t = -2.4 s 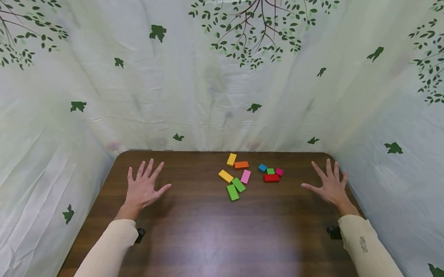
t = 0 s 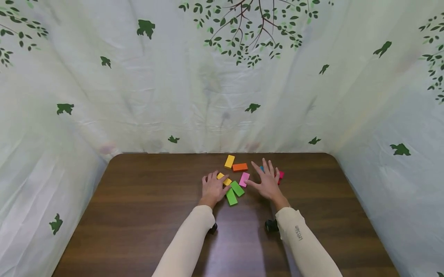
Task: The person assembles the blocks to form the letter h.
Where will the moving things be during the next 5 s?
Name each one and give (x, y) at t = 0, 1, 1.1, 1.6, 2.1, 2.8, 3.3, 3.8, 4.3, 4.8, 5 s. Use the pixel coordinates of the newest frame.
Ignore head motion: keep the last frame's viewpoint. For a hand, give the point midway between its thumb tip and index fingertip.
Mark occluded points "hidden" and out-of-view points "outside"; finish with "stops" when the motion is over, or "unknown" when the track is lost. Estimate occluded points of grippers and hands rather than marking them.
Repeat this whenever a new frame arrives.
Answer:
yellow rectangular block: (224, 179) (218, 182) (216, 184) (200, 196) (182, 217) (174, 226) stops
left hand: (224, 181) (214, 185) (213, 188) (196, 201) (178, 215) (170, 227) stops

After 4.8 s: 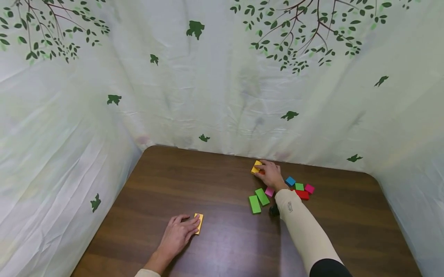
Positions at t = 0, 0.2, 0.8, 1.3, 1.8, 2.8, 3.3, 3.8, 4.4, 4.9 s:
yellow rectangular block: (257, 167) (256, 167) (249, 171) (242, 175) (232, 182) (210, 197) (204, 201) (202, 204) stops
right hand: (248, 170) (247, 170) (241, 174) (234, 179) (224, 185) (203, 200) (197, 205) (195, 208) stops

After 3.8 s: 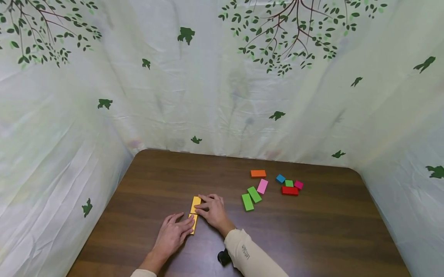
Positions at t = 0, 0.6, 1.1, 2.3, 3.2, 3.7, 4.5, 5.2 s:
green rectangular block: (248, 202) (248, 202) (248, 202) (248, 202) (248, 202) (248, 202) (241, 199) (230, 196)
right hand: (189, 208) (188, 209) (188, 209) (192, 205) (238, 202) (240, 206) (233, 202) (222, 197)

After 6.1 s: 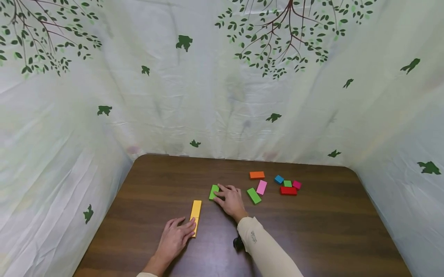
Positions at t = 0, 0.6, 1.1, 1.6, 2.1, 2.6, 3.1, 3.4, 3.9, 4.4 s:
green rectangular block: (214, 192) (210, 191) (207, 191) (200, 192) stops
right hand: (207, 195) (203, 193) (200, 193) (194, 194) (193, 194) (192, 195) (193, 196) (204, 191) (230, 195) (243, 200)

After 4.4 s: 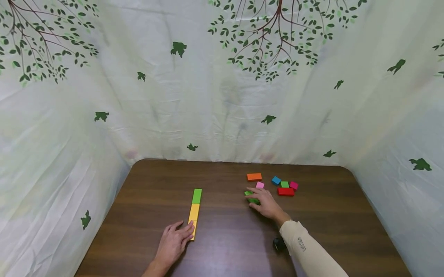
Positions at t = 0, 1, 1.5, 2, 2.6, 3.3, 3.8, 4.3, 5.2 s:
green rectangular block: (251, 198) (250, 199) (246, 198) (241, 197) (232, 194) (224, 189) (216, 186) (208, 183) (200, 182)
right hand: (240, 202) (243, 203) (238, 202) (233, 201) (225, 197) (216, 192) (209, 190) (201, 187) (191, 189)

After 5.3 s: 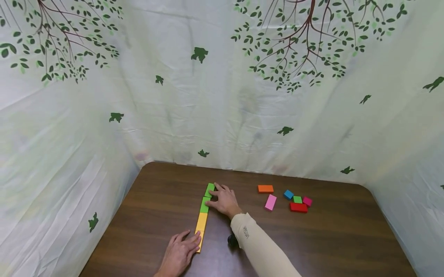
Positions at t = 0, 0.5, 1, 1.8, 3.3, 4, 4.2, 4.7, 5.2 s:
light pink rectangular block: (271, 202) (271, 202) (271, 202) (271, 202) (273, 202) (263, 209) (259, 213) (252, 220) (246, 228)
right hand: (201, 196) (200, 196) (200, 197) (208, 196) (263, 204) (253, 212) (251, 216) (244, 223) (237, 230)

